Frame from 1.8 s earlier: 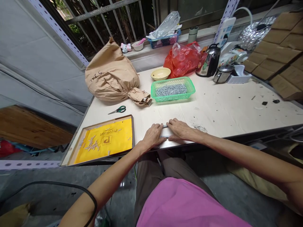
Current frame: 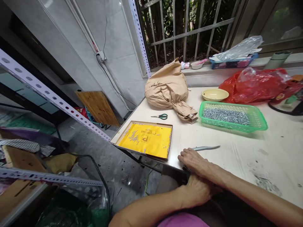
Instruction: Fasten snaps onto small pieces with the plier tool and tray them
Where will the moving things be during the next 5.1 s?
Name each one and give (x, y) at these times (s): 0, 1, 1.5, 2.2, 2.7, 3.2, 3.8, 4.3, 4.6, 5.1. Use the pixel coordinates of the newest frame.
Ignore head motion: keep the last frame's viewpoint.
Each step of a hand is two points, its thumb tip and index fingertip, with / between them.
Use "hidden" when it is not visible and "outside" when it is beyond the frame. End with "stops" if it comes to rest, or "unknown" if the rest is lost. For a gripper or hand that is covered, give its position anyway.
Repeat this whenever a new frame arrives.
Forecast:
silver snap pliers: (199, 151) (198, 156) (202, 154) (205, 154) (205, 156) (205, 157) (215, 156) (219, 158) (220, 160) (202, 157)
left hand: (223, 192)/(220, 167) (158, 131)/(157, 134) (198, 154)/(190, 155) (200, 160)/(196, 163) (200, 163)/(196, 167) (203, 164)/(196, 166) (212, 164)/(214, 150) (216, 164)/(214, 158) (215, 163)/(214, 159) (236, 190)/(233, 175)
right hand: (185, 163)/(181, 164) (208, 155)/(204, 155) (212, 159)/(211, 161) (215, 157)/(213, 159) (214, 165)/(207, 142) (212, 163)/(211, 148) (218, 165)/(215, 153) (221, 165)/(221, 160) (221, 164)/(221, 162) (221, 148)/(221, 148)

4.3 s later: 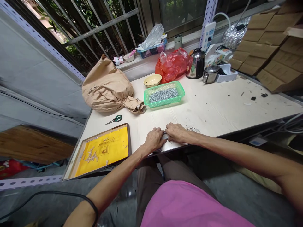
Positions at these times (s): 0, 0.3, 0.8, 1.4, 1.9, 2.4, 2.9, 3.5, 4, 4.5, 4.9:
silver snap pliers: (165, 135) (166, 136) (154, 141) (155, 138) (149, 150) (149, 150) (149, 150) (149, 150) (150, 144) (155, 141) (158, 135)
small metal piece: hidden hidden hidden hidden hidden hidden hidden (108, 158) (119, 154) (148, 143) (150, 142)
left hand: (165, 140)/(164, 136) (165, 140)/(164, 137) (179, 152)/(176, 141) (183, 158)/(176, 143) (112, 157)/(111, 160) (111, 165)/(106, 169) (109, 154)/(109, 156) (108, 159)/(109, 161) (119, 157)/(120, 155) (148, 146)/(148, 147) (146, 145)/(147, 147)
right hand: (169, 138)/(168, 135) (169, 138)/(169, 136) (166, 126)/(167, 126) (147, 150)/(149, 151) (148, 96)/(149, 95) (147, 124)/(147, 122) (111, 149)/(111, 151) (107, 155)/(106, 158) (140, 143)/(138, 143) (163, 141)/(164, 142) (165, 135)/(166, 136)

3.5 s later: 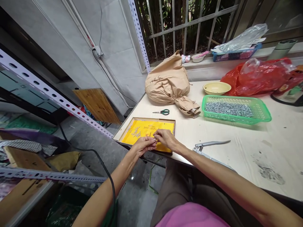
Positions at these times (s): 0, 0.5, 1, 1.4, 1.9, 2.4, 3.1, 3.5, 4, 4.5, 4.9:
silver snap pliers: (205, 153) (212, 151) (209, 150) (212, 145) (212, 145) (211, 145) (210, 146) (210, 145) (220, 146) (221, 145) (223, 148)
small metal piece: (156, 139) (169, 141) (198, 147) (201, 148) (205, 148) (204, 150) (204, 151) (204, 151) hidden hidden hidden
left hand: (158, 140)/(155, 142) (169, 144)/(168, 143) (198, 150)/(196, 151) (192, 147)/(191, 150) (209, 147)/(202, 150) (206, 151)/(202, 152) (206, 152)/(202, 154) (209, 151)/(202, 154) (218, 152)/(221, 142) (224, 153)/(222, 148) (229, 151)/(220, 150)
right hand: (156, 136)/(153, 138) (193, 143)/(188, 141) (217, 154)/(216, 157) (220, 149)/(220, 151) (221, 150)/(219, 151) (221, 150)/(219, 151) (222, 153)/(216, 133) (223, 151)/(217, 138) (223, 153)/(218, 136) (226, 153)/(227, 148) (225, 150)/(228, 151)

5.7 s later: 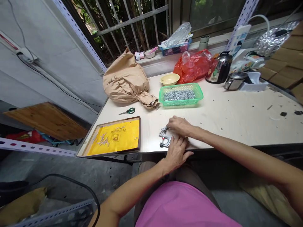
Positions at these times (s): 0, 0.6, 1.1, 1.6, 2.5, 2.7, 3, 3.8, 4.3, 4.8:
silver snap pliers: (166, 137) (166, 139) (167, 136) (167, 136) (168, 135) (168, 135) (168, 135) (168, 137) (168, 137) (174, 136)
left hand: (193, 153)/(190, 140) (186, 153)/(183, 139) (115, 128)/(117, 128) (122, 126)/(122, 128) (157, 138)/(158, 139) (159, 137)/(159, 140) (166, 137)/(161, 141) (165, 143)/(163, 146) (162, 141)/(160, 146) (173, 141)/(173, 130)
right hand: (170, 128)/(169, 128) (154, 114)/(152, 113) (174, 73)/(170, 70) (178, 124)/(174, 124) (176, 138)/(174, 139) (177, 138)/(174, 138) (176, 138)/(174, 139) (175, 143)/(170, 124) (175, 141)/(174, 131) (180, 142)/(180, 129)

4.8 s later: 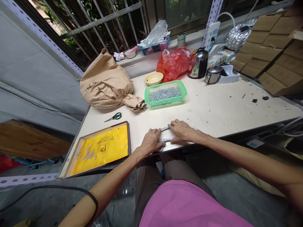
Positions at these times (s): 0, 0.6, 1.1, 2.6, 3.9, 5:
silver snap pliers: (165, 137) (167, 137) (157, 140) (156, 146) (158, 139) (162, 137)
left hand: (164, 143)/(163, 132) (167, 139)/(166, 139) (180, 152)/(177, 140) (104, 141)/(106, 143) (157, 147)/(153, 150) (161, 142)/(160, 138)
right hand: (171, 142)/(169, 129) (171, 139)/(171, 137) (171, 125)/(172, 126) (154, 97)/(157, 96) (168, 140)/(169, 142) (170, 141)/(164, 130)

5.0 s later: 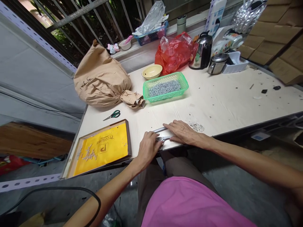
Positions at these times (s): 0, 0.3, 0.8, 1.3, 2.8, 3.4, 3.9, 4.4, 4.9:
silver snap pliers: (162, 135) (169, 134) (165, 128) (155, 128) (153, 141) (157, 136) stops
left hand: (161, 141)/(160, 136) (168, 139)/(169, 129) (165, 130)/(163, 129) (168, 136)/(167, 127) (90, 150)/(93, 151) (142, 138)/(141, 141) (154, 140)/(151, 146) (156, 141)/(150, 148) (158, 145)/(152, 150)
right hand: (171, 139)/(164, 127) (173, 141)/(169, 128) (167, 129)/(168, 127) (166, 124)/(165, 121) (155, 116)/(155, 114) (171, 135)/(170, 138) stops

